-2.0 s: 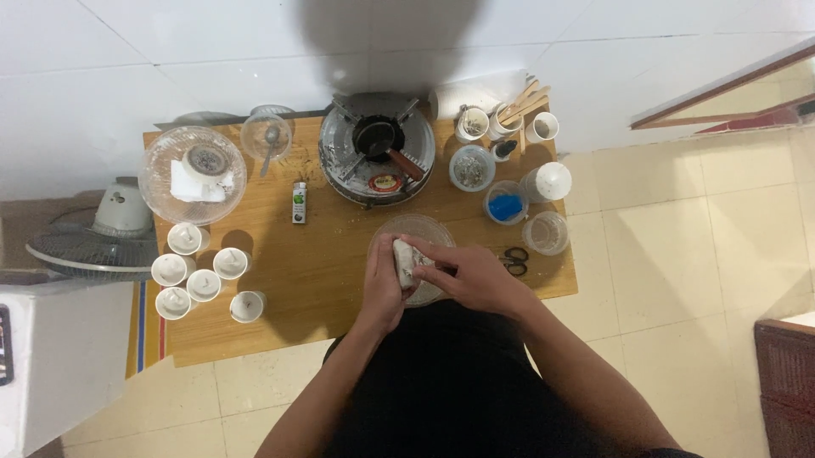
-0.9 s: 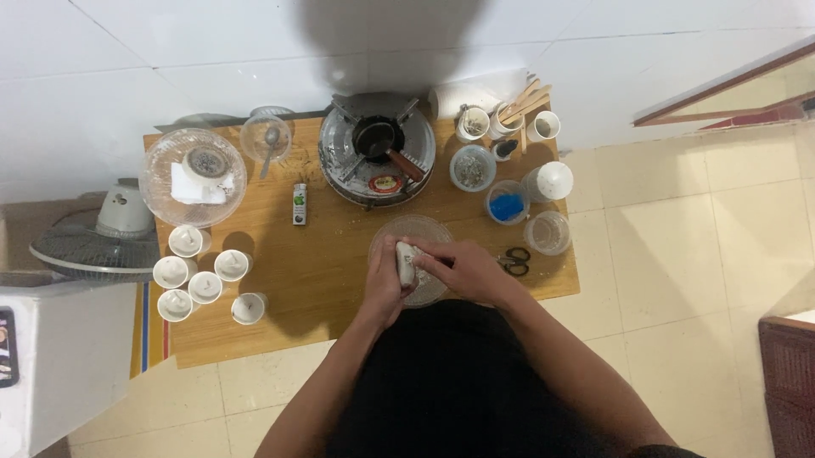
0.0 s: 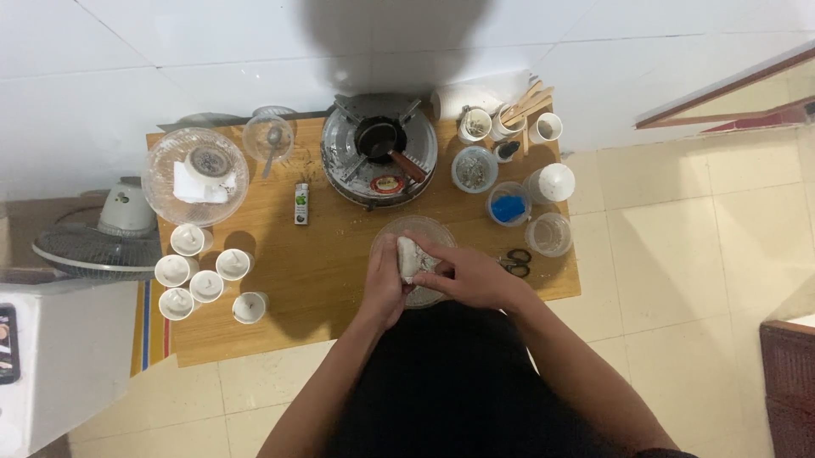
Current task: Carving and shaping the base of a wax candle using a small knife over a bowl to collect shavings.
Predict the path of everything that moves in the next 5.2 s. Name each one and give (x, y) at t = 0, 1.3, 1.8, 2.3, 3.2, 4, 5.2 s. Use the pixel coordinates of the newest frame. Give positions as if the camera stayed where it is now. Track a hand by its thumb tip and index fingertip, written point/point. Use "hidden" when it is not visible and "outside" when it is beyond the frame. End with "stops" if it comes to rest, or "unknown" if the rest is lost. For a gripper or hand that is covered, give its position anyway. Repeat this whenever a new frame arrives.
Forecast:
small knife: (427, 270) (428, 264) (429, 263) (429, 262) (429, 260) (431, 260) (440, 256)
right hand: (411, 277)/(408, 234) (418, 267)/(407, 229) (416, 266)/(405, 229) (417, 267)/(403, 231) (416, 261)/(405, 230) (417, 262)/(406, 234) (453, 260)/(446, 258)

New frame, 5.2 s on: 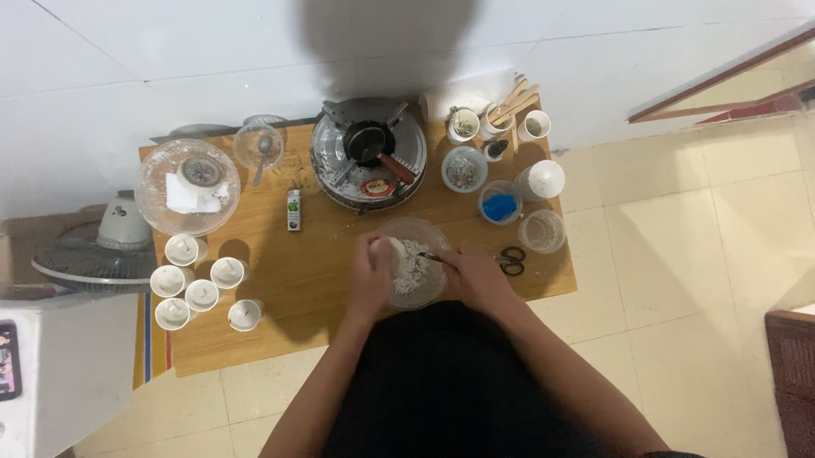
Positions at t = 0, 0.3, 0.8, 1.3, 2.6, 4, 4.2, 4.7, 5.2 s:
white wax candle: (386, 254) (394, 264) (402, 264) (404, 265) (403, 266) (402, 275) (401, 277) (400, 286) (404, 289)
small knife: (432, 257) (437, 255) (430, 264) (432, 262) (427, 263) (424, 265) (424, 266) (426, 273) (428, 274)
left hand: (389, 241)/(390, 241) (388, 241)/(398, 250) (389, 237)/(407, 251) (392, 237)/(408, 255) (389, 235)/(406, 254) (389, 242)/(407, 260) (388, 242)/(405, 266) (396, 246)/(407, 275) (403, 248)/(418, 279)
right hand: (445, 260)/(438, 259) (432, 254)/(427, 249) (414, 264)/(416, 244) (417, 263)/(412, 239) (413, 266)/(406, 240) (412, 269)/(399, 245) (412, 270)/(399, 246) (413, 280)/(401, 256) (417, 278)/(403, 259)

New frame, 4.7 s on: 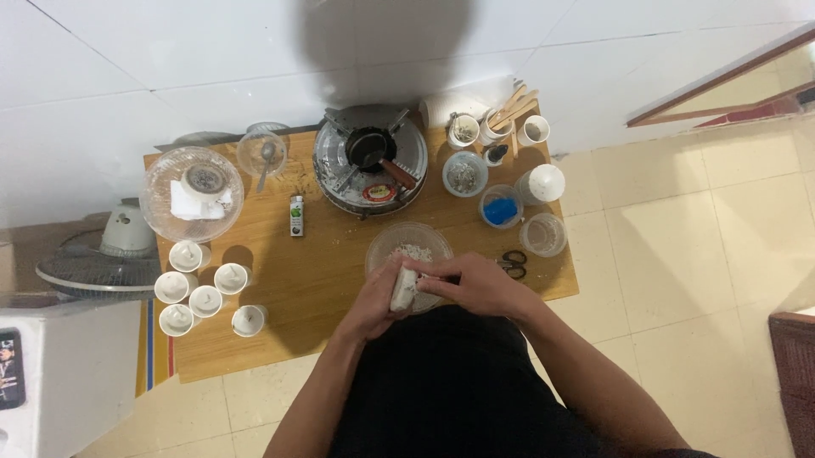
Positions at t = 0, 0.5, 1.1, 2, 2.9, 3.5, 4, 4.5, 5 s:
white wax candle: (404, 289) (407, 292) (411, 275) stops
left hand: (399, 249)/(410, 278) (405, 251)/(421, 282) (397, 239)/(420, 258) (396, 245)/(421, 264) (391, 240)/(417, 258) (384, 243)/(410, 254) (383, 241)/(408, 252) (390, 240)/(417, 257) (390, 243)/(416, 262)
right hand: (417, 282)/(404, 259) (420, 281)/(406, 262) (428, 279)/(415, 246) (424, 278)/(411, 251) (423, 274)/(415, 246) (421, 269)/(409, 244) (423, 275)/(412, 240) (428, 272)/(417, 246) (425, 282)/(413, 249)

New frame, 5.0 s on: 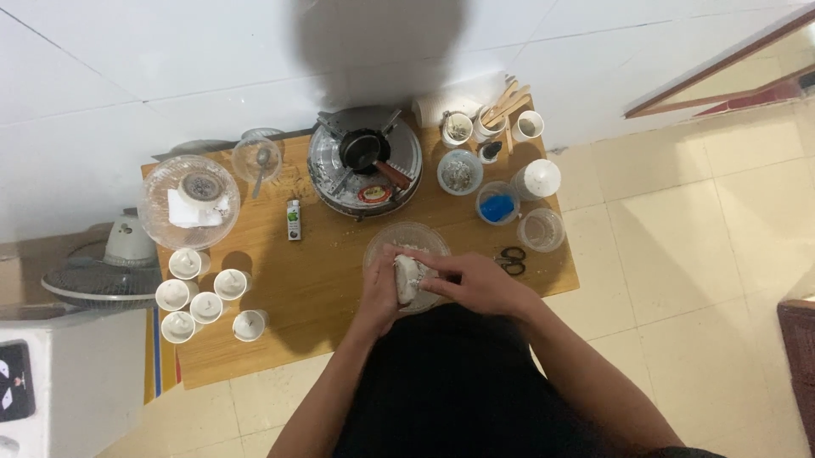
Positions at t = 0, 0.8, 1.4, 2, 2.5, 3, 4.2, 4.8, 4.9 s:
small knife: (433, 276) (431, 270) (431, 270) (434, 280) (431, 275) (430, 269) (418, 277) (413, 290) (414, 290)
left hand: (387, 244)/(413, 261) (388, 247)/(412, 263) (388, 247)/(411, 264) (386, 241)/(411, 262) (389, 244)/(411, 264) (392, 246)/(414, 266) (393, 242)/(407, 289) (397, 248)/(406, 280) (401, 248)/(408, 279)
right hand: (421, 282)/(408, 249) (420, 275)/(408, 254) (425, 275)/(412, 263) (421, 289)/(409, 252) (421, 284)/(408, 254) (418, 274)/(403, 250) (408, 279)/(392, 248) stops

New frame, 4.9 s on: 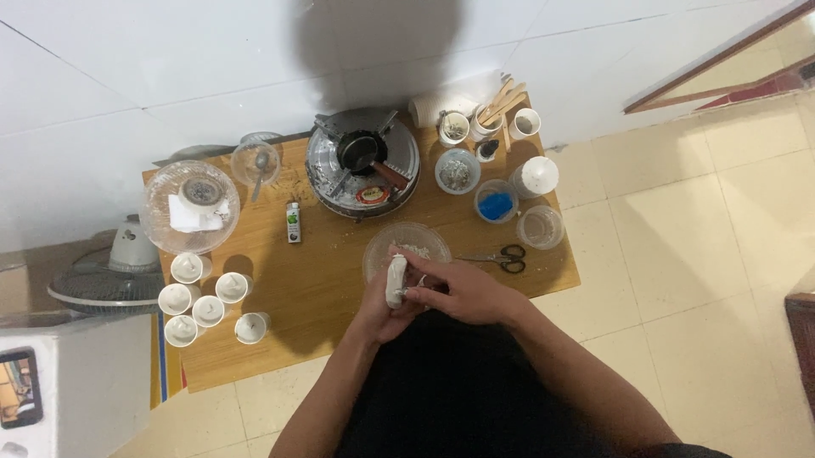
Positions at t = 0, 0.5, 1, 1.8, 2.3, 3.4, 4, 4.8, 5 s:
small knife: (413, 289) (416, 280) (410, 287) (405, 286) (406, 280) (405, 271) (407, 269) (412, 276) (412, 274)
left hand: (400, 248)/(407, 278) (395, 249)/(408, 283) (393, 247)/(405, 278) (383, 241)/(404, 281) (384, 239)/(405, 279) (384, 236)/(405, 286) (387, 243)/(403, 291) (400, 262)/(413, 295) (402, 261)/(411, 291)
right hand: (407, 290)/(393, 246) (408, 283)/(389, 245) (405, 288)/(392, 244) (405, 283)/(394, 245) (407, 282)/(397, 241) (406, 276)/(399, 242) (409, 275)/(401, 246) (418, 279)/(410, 267) (419, 276)/(409, 263)

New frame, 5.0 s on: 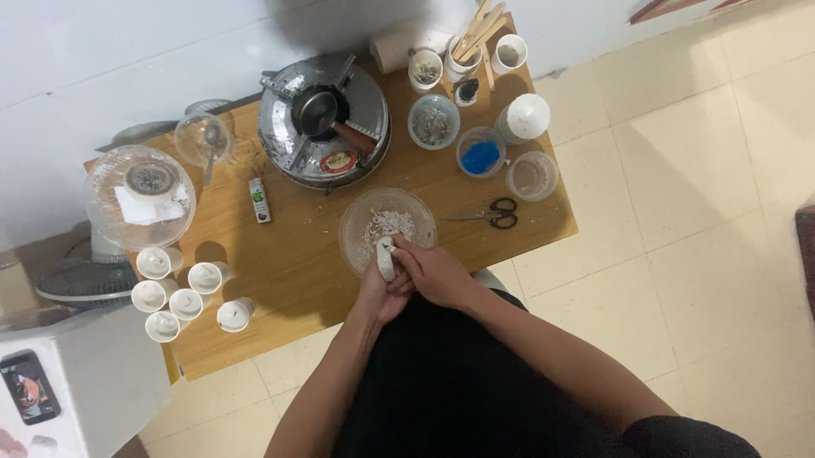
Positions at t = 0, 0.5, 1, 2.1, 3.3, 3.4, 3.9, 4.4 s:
white wax candle: (385, 258) (381, 257) (378, 258) (379, 258) (381, 254) (381, 254) (390, 253) (388, 241)
small knife: (392, 248) (388, 247) (385, 248) (387, 245) (390, 241) (391, 241) (397, 237) (404, 230)
left hand: (381, 233)/(394, 266) (375, 235)/(393, 265) (375, 237)/(390, 264) (375, 237)/(390, 269) (378, 237)/(390, 265) (379, 238)/(393, 266) (383, 238)/(393, 247) (377, 239)/(384, 236)
right hand: (399, 250)/(389, 235) (394, 248)/(387, 235) (390, 248)/(383, 237) (390, 247)/(384, 237) (397, 246)/(392, 235) (396, 244)/(391, 236) (403, 238)/(395, 236) (401, 231)/(403, 251)

